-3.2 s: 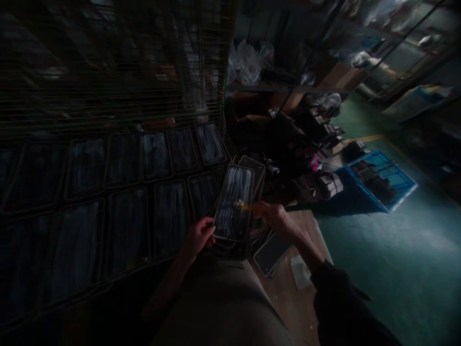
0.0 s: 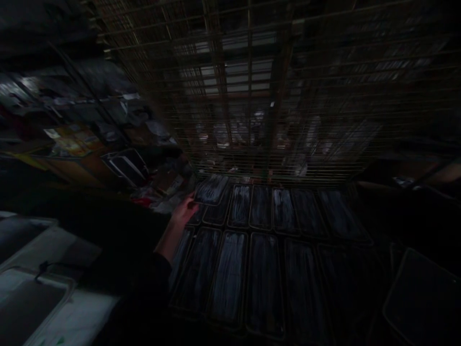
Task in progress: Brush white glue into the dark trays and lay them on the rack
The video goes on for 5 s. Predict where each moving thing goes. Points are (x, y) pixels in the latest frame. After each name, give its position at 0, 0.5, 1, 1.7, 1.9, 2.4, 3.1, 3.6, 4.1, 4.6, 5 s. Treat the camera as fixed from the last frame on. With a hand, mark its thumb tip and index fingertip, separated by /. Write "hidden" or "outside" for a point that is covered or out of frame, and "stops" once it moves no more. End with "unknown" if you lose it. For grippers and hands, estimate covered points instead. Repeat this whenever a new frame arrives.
dark rectangular tray: (212, 189) (199, 200) hidden hidden hidden hidden hidden hidden hidden hidden hidden
dark rectangular tray: (426, 300) (426, 300) (426, 300) (402, 317) (404, 320) (411, 322) (404, 317) stops

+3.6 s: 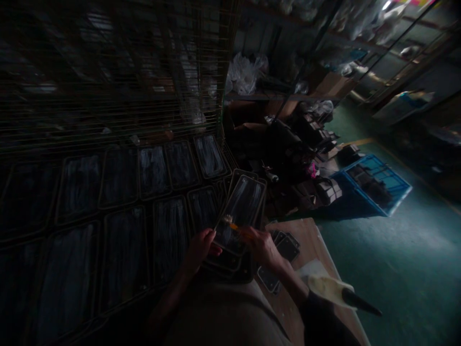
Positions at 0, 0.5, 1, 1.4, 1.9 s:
orange-handled glue brush: (234, 226) (266, 189) (251, 228) (255, 247) (263, 226)
right hand: (244, 238)/(237, 233) (274, 191)/(269, 189) (261, 241)/(252, 235) (270, 243)/(262, 241) (272, 230)/(265, 227)

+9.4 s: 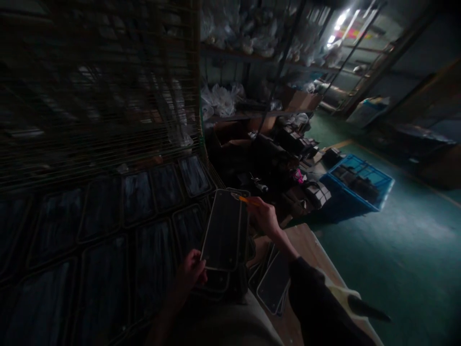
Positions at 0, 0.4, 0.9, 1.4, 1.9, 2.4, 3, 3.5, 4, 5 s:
orange-handled glue brush: (243, 199) (238, 200) (231, 260) (234, 199) (224, 200) (211, 247) (233, 198) (234, 209) (236, 212) (241, 215)
right hand: (251, 204)/(247, 200) (240, 204)/(238, 201) (243, 263)/(237, 259) (239, 203)/(237, 199) (227, 202)/(226, 200) (222, 253)/(216, 248) (238, 203)/(236, 199) (240, 216)/(235, 213) (244, 222)/(239, 219) (250, 221)/(246, 218)

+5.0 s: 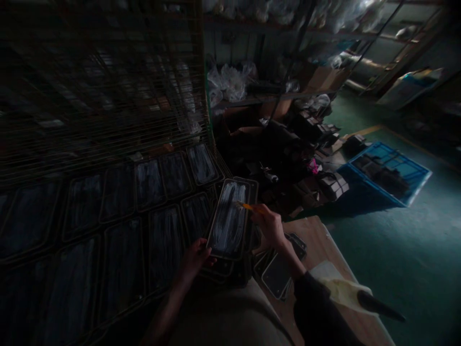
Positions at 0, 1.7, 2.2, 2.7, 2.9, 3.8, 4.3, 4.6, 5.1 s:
orange-handled glue brush: (246, 206) hidden hidden (250, 209) (253, 195) (250, 194) (243, 229) (237, 262) (246, 194)
dark rectangular tray: (230, 217) (70, 190) (76, 203) stops
dark rectangular tray: hidden (234, 211) (234, 211) (234, 211) (234, 211) (231, 225) stops
left hand: (213, 247)/(209, 245) (29, 214)/(31, 207) (43, 225)/(36, 226) unknown

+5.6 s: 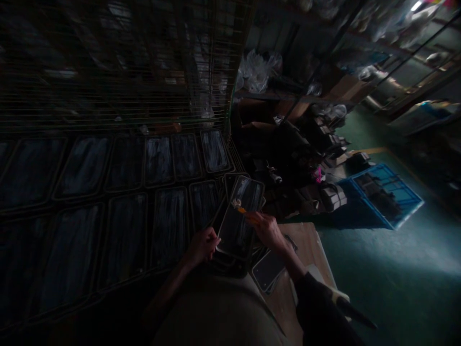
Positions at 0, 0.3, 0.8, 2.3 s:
orange-handled glue brush: (243, 210) (238, 244) (264, 195) (249, 237)
dark rectangular tray: (240, 216) (241, 214) (241, 217) (248, 222)
right hand: (250, 221)/(244, 216) (251, 254)/(244, 250) (271, 201)/(267, 197) (260, 236)/(253, 234)

